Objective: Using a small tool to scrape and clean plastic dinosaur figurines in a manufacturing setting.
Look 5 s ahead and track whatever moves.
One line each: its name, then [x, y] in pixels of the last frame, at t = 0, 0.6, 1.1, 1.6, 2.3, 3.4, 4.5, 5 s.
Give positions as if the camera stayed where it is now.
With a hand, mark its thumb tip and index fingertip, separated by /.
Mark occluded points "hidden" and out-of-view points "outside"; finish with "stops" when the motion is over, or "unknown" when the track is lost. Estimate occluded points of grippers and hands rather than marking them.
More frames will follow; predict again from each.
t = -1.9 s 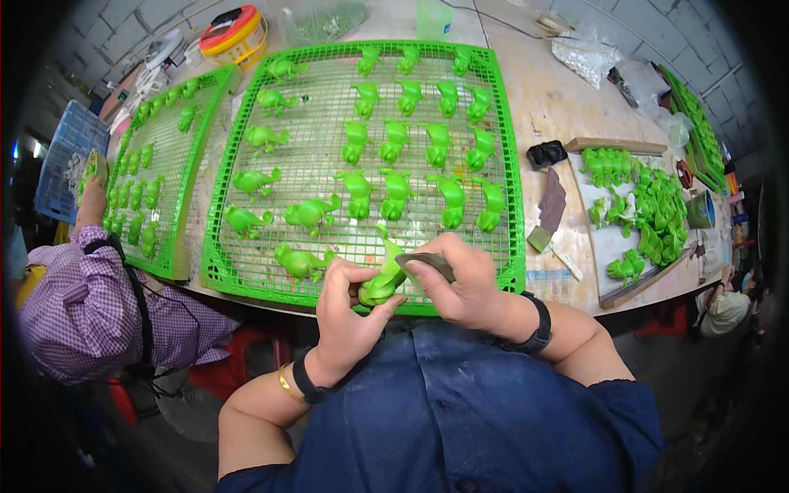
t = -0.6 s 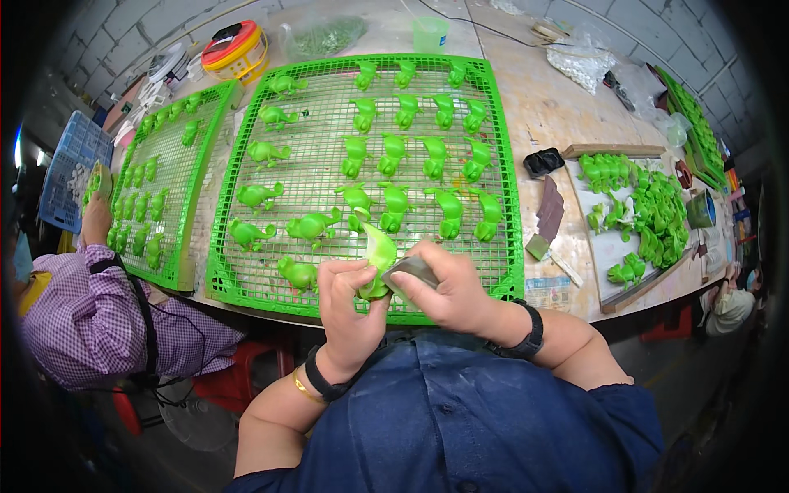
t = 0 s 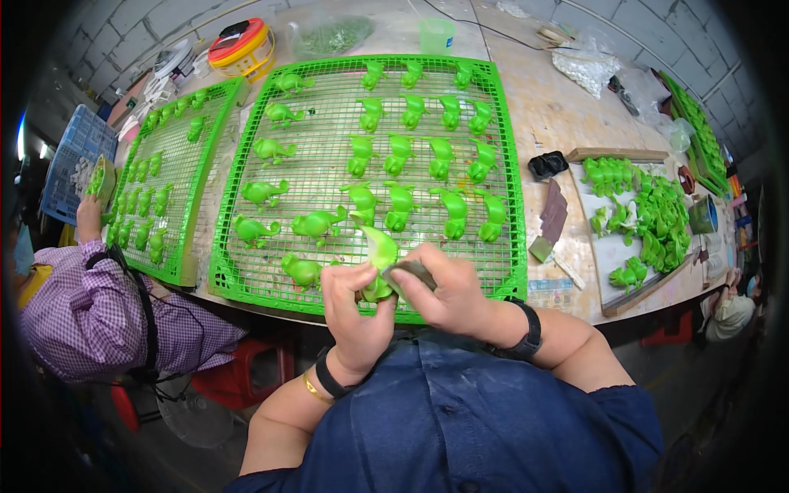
folded gray sandpaper: [409, 274] [398, 266] [422, 263] [413, 274] [418, 275] [407, 283] [423, 241] [406, 255]
green plastic dinosaur figurine: [380, 260] [384, 273] [390, 273] [391, 262] [390, 259] [392, 258] [402, 296] [397, 309]
left hand: [390, 288]/[374, 274] [401, 293]/[373, 271] [407, 292]/[376, 268] [402, 288]/[372, 266] [400, 291]/[374, 271] [394, 288]/[377, 270] [373, 279]/[389, 249] [369, 275]/[392, 252]
right hand: [397, 277]/[406, 268] [395, 271]/[398, 262] [405, 267]/[407, 258] [401, 275]/[405, 265] [406, 278]/[408, 264] [403, 287]/[403, 277] [416, 250]/[419, 245] [400, 265]/[402, 258]

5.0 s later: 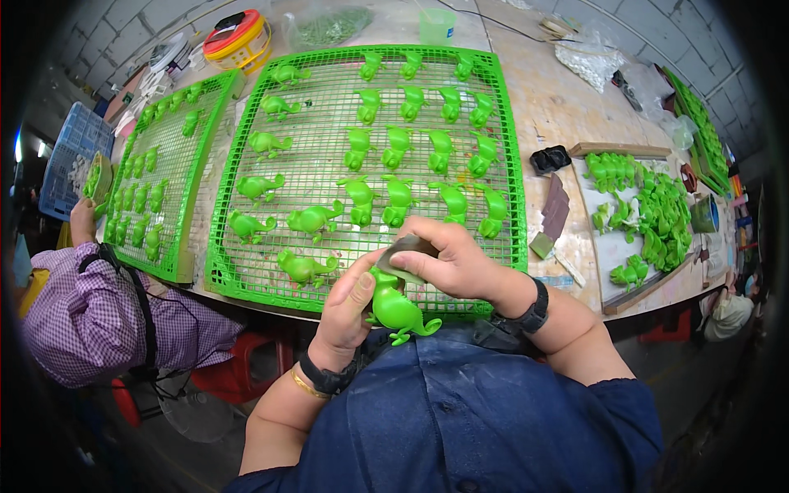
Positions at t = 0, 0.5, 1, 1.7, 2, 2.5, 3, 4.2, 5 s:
folded gray sandpaper: [406, 253] [416, 244] [423, 258] [428, 255] [429, 259] [429, 262] [438, 245] [397, 262] [417, 257]
green plastic dinosaur figurine: [396, 308] [393, 306] [394, 306] [394, 306] [397, 309] [400, 308] [392, 310] [374, 310] [392, 309]
left hand: [368, 274]/[391, 249] [369, 274]/[389, 249] [377, 274]/[395, 241] [383, 275]/[398, 243] [387, 276]/[401, 243] [390, 279]/[403, 248] [381, 274]/[403, 250] [362, 255]/[403, 246] [386, 258]/[405, 237]
right hand: [399, 264]/[401, 256] [407, 249]/[406, 240] [412, 275]/[415, 260] [417, 270]/[422, 256] [420, 275]/[424, 261] [421, 279]/[425, 266] [428, 255]/[429, 244] [387, 266]/[393, 254] [406, 274]/[395, 255]

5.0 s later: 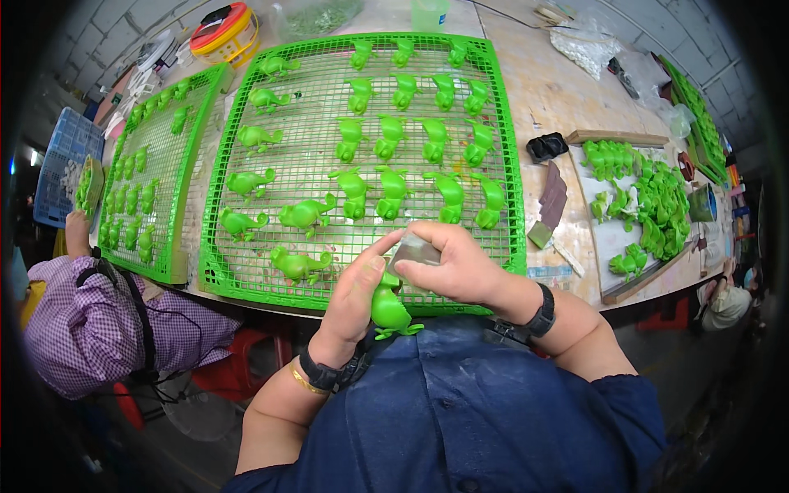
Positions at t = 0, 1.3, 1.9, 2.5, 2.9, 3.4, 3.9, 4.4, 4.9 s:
folded gray sandpaper: [413, 253] [436, 276] [439, 266] [447, 265] [448, 256] [447, 250] [440, 261] [466, 247] [464, 242]
green plastic dinosaur figurine: [388, 307] [347, 278] [357, 262] [359, 265] [369, 257] [375, 257] [367, 294] [276, 163] [306, 169]
left hand: [380, 255]/[400, 231] [319, 238]/[346, 242] [321, 241]/[348, 237] [324, 244]/[346, 238] [328, 248]/[353, 240] [346, 256]/[361, 241] [357, 310]/[363, 276] [266, 176]/[274, 152] [292, 177]/[304, 158]
right hand: [402, 271]/[390, 251] [425, 282]/[413, 272] [433, 268]/[411, 253] [441, 268]/[422, 255] [445, 254]/[425, 245] [445, 243]/[426, 235] [440, 254]/[420, 249] [467, 243]/[450, 240] [463, 237]/[453, 239]

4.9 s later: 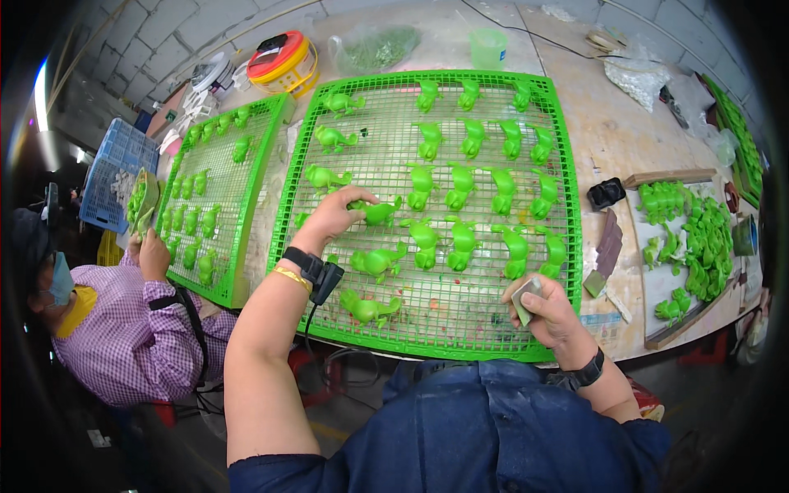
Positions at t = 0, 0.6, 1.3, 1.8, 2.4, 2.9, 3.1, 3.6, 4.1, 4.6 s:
folded gray sandpaper: [526, 299] [524, 300] [505, 298] [516, 301] [495, 306] [492, 308] [492, 308] [489, 317] [491, 306] [496, 301]
green plastic dinosaur figurine: [424, 242] [424, 242] [424, 242] [416, 244] [442, 312] [446, 321] [447, 322] [441, 328] [453, 324] [460, 321]
left hand: [362, 220]/[374, 201] [366, 229]/[368, 203] [405, 254]/[415, 229] [413, 265]/[417, 248] [431, 336]/[433, 298] [442, 346]/[441, 307] [443, 350]/[440, 309] [444, 350]/[441, 313] [450, 341]/[459, 319] [457, 341]/[464, 317]
right hand: [526, 296]/[517, 295] [523, 298]/[516, 294] [497, 299]/[495, 297] [508, 302]/[506, 300] [495, 304]/[474, 294] [492, 302]/[478, 299] [492, 301]/[478, 298] [487, 316]/[471, 308] [491, 302]/[476, 300] [498, 292]/[480, 292]

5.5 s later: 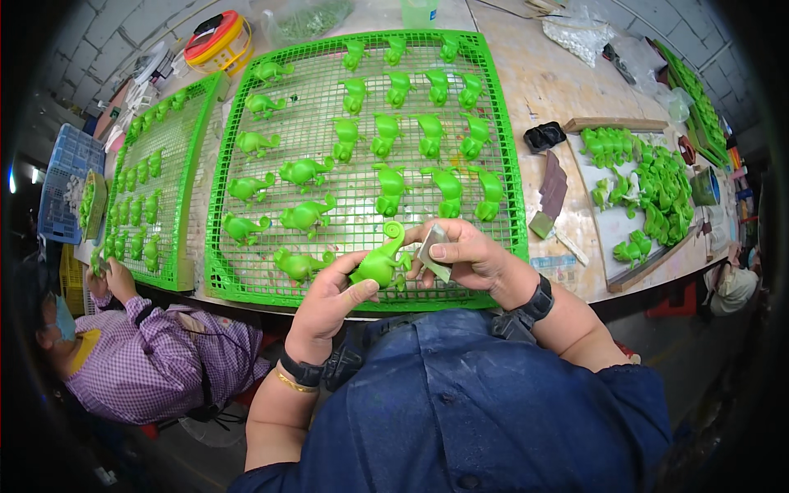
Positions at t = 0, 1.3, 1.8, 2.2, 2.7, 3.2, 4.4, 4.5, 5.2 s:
folded gray sandpaper: [434, 251] [439, 249] [442, 257] [445, 254] [444, 254] [447, 254] [457, 263] [457, 263] [437, 293]
left hand: [376, 285]/[380, 254] [368, 270]/[379, 256] [368, 280]/[372, 251] [376, 293]/[375, 258] [377, 293]/[375, 255] [381, 291]/[370, 243] [364, 287]/[361, 243] [364, 288]/[362, 245] [363, 290]/[374, 263]
right hand: [433, 246]/[405, 242] [439, 242]/[421, 242] [440, 255]/[415, 248] [444, 251]/[418, 241] [443, 250]/[420, 241] [447, 249]/[422, 246] [453, 273]/[445, 266] [454, 274]/[446, 266] [443, 293]/[449, 282]

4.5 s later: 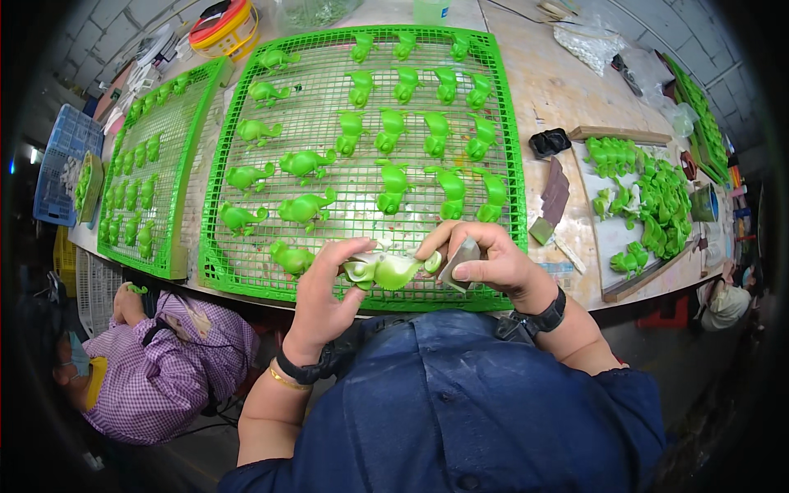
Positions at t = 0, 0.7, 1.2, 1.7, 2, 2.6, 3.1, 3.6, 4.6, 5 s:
folded gray sandpaper: [460, 265] [437, 294] [429, 296] [431, 297] [432, 301] [464, 268] [473, 257] [472, 249] [452, 236] [439, 254]
green plastic dinosaur figurine: [391, 270] [389, 259] [387, 255] [388, 254] [382, 242] [253, 159] [310, 128] [317, 117] stops
green plastic dinosaur figurine: [349, 132] [349, 132] [349, 132] [349, 132] [349, 132] [349, 132] [349, 132] [349, 132] [366, 232] [375, 267]
left hand: [362, 285]/[363, 242] [361, 288]/[376, 261] [362, 284]/[378, 263] [358, 286]/[376, 266] [351, 278]/[365, 257] [236, 176]/[225, 136] [295, 124]/[296, 111] [314, 120]/[308, 113] [356, 261]/[349, 225] [363, 292]/[359, 257]
right hand: [455, 276]/[448, 268] [442, 294]/[450, 283] [433, 301]/[440, 288] [433, 304]/[439, 291] [426, 317]/[431, 298] [454, 280]/[448, 270] [460, 267]/[460, 260] [458, 260]/[460, 252] [446, 238]/[434, 230] [436, 256]/[419, 249]

